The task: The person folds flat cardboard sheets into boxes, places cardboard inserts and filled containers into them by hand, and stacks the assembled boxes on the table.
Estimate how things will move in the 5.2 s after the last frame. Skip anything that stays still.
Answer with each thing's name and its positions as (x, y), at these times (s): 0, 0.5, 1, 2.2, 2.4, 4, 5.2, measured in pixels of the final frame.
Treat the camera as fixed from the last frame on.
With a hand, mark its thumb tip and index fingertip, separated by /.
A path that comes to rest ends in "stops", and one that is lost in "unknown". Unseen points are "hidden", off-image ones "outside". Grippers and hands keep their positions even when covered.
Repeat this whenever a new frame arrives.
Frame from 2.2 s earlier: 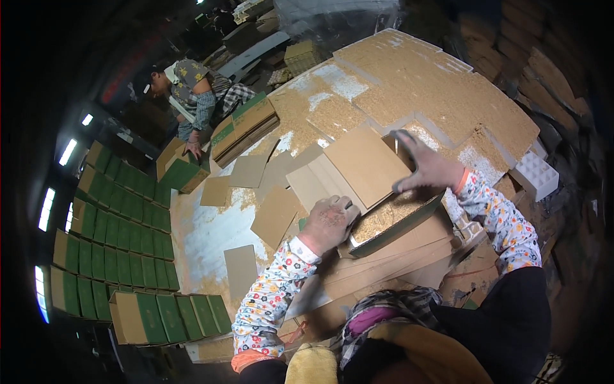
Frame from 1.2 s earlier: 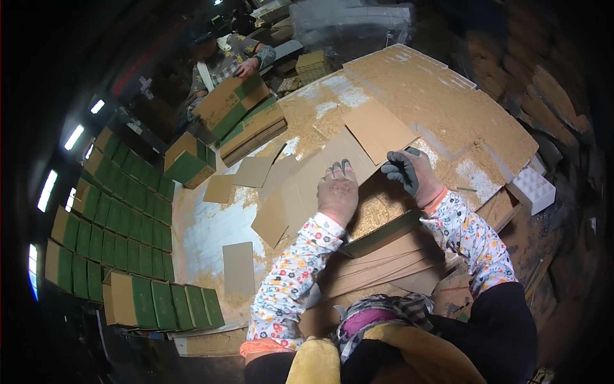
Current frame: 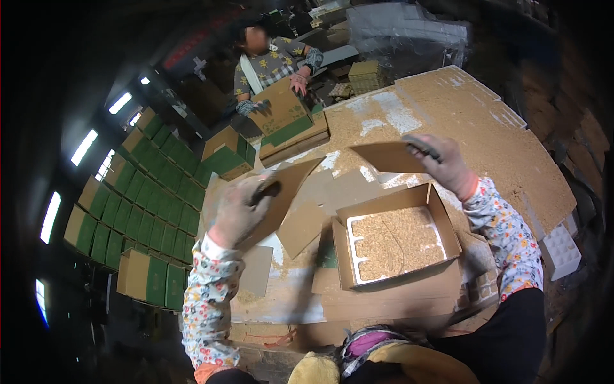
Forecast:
green and brown cardboard box: (395, 237) (395, 237) (397, 241) (131, 257) (116, 278) (134, 252) (134, 252)
large cardboard insert: (278, 197) (397, 222) (403, 246) (133, 239) (122, 271) hidden hidden
small cardboard insert: (386, 156) (361, 206) stops
green and brown cardboard box: (393, 300) (393, 300) (393, 300) (393, 300) (393, 300) (396, 260) (233, 349)
left hand: (283, 192)/(288, 175) (394, 257)/(392, 221) (366, 247)/(367, 226) (129, 303)/(127, 303) (138, 303)/(136, 300) (323, 277)/(314, 272) (194, 299)/(199, 295)
right hand: (409, 158)/(402, 138) (424, 211)/(419, 182) (427, 209)/(422, 195) (162, 243)/(168, 240) (128, 273)/(152, 259) (430, 283)/(459, 263) (314, 365)/(305, 302)

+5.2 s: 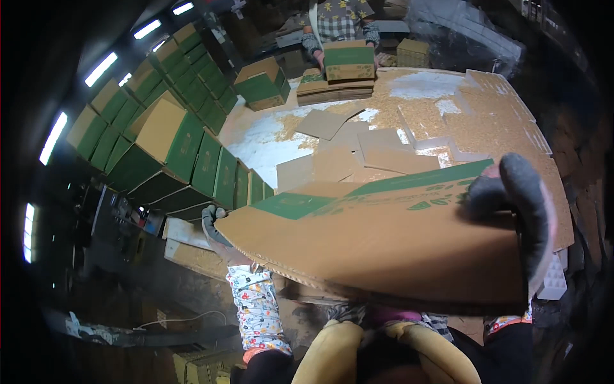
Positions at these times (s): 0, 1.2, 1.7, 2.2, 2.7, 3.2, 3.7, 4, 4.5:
green and brown cardboard box: (384, 235) (449, 189) (457, 174) (461, 188) (436, 179) (445, 177) (426, 188) (438, 192) (469, 178)
left hand: (207, 214)/(214, 209) (355, 162)/(351, 165) (357, 142)/(350, 151) (363, 141)/(360, 150) (381, 161)/(371, 146) (434, 150)/(409, 151) (417, 237)/(424, 211) (404, 189)/(382, 166) (393, 225)/(402, 195)
right hand: (494, 243)/(477, 175) (513, 178)/(514, 168) (504, 159)/(506, 162) (509, 164)/(517, 168) (504, 172)/(507, 159) (482, 152)/(480, 150) (449, 164)/(477, 146) (474, 152)/(471, 147) (487, 182)/(484, 171)

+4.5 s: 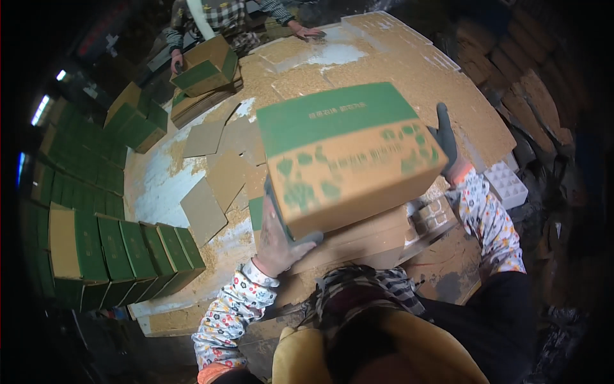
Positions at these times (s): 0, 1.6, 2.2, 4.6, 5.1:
green and brown cardboard box: (347, 158) (319, 181) (342, 181) (48, 258) (48, 258)
foam tray filled with husks: hidden (369, 119) (351, 177) hidden hidden
green and brown cardboard box: (350, 240) (350, 240) (350, 240) (350, 240) (314, 196)
left hand: (293, 234)/(282, 203) (268, 141)/(271, 135) (226, 228)/(213, 222) (85, 317)/(82, 320) (257, 253)/(231, 239)
right hand: (383, 136)/(376, 122) (431, 142)/(426, 118) (388, 165)/(390, 148) (171, 306)/(164, 277) (382, 207)/(388, 188)

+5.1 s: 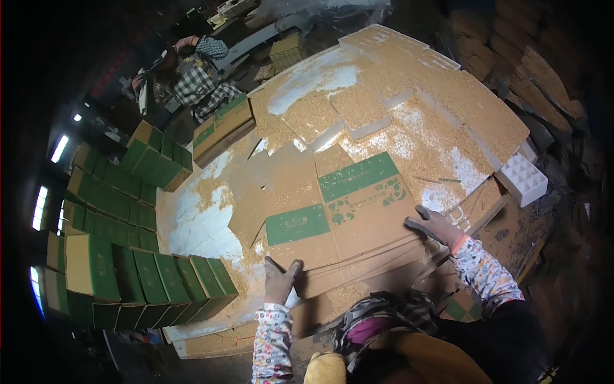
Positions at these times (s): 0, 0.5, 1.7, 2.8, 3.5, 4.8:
green and brown cardboard box: (338, 216) (320, 187) (339, 206) (324, 236) (319, 225) (344, 200)
foam tray filled with husks: hidden hidden hidden (464, 155) (363, 181) hidden
cardboard insert sheet: (248, 219) (248, 219) (248, 219) (248, 219) (248, 219) (344, 198)
left hand: (286, 272)/(261, 260) (247, 199)/(242, 210) (291, 268)/(284, 249) (260, 235)/(253, 220) (284, 181)/(293, 174) (347, 235)/(339, 217)
right hand: (400, 221)/(406, 201) (380, 129)/(384, 117) (383, 186)/(367, 161) (478, 185)/(482, 176) (408, 189)/(402, 183) (369, 217)/(362, 203)

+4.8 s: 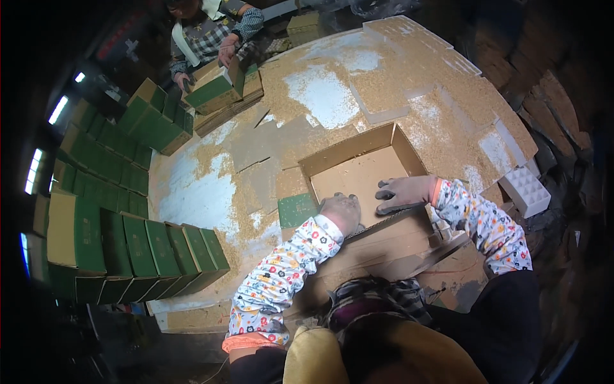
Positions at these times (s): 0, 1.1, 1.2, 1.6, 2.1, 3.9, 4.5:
green and brown cardboard box: (365, 182) (40, 193) hidden hidden (42, 221) stops
green and brown cardboard box: (360, 245) (360, 245) (360, 245) (360, 245) (360, 245) (352, 182) (297, 217)
left hand: (359, 218)/(353, 200) (68, 287)/(61, 293) (71, 282)/(66, 278) (79, 279)/(78, 273) (280, 257)/(254, 250) (317, 224)/(303, 199) (266, 204)/(256, 180)
right hand: (385, 204)/(378, 190) (99, 180)/(73, 163) (52, 211)/(47, 198) (77, 226)/(67, 207) (394, 220)/(416, 196) (413, 145)/(388, 154) (444, 136)/(447, 134)

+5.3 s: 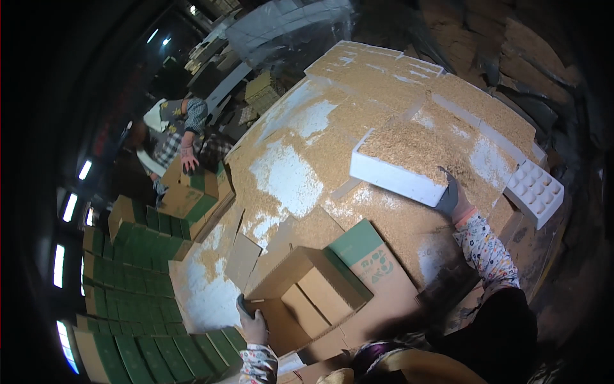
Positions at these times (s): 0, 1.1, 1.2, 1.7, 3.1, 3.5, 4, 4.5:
foam tray filled with husks: (405, 161) (305, 297) (305, 297) (305, 297) hidden hidden hidden hidden
cardboard insert sheet: hidden (274, 249) (256, 253) (235, 283) (321, 286) (316, 294) (292, 279) hidden
left hand: (257, 312)/(243, 296) (268, 263)/(262, 264) (248, 262)/(243, 262) (225, 291)/(208, 280) (297, 297)/(294, 276) (281, 303)/(272, 289) (270, 317)/(268, 307) outside/(103, 383)
right hand: (443, 170)/(430, 166) (343, 281)/(343, 261) (329, 292)/(329, 272) (257, 281)/(247, 240) (330, 257)/(316, 243) (334, 252)/(327, 236) (342, 276)/(331, 264) unknown

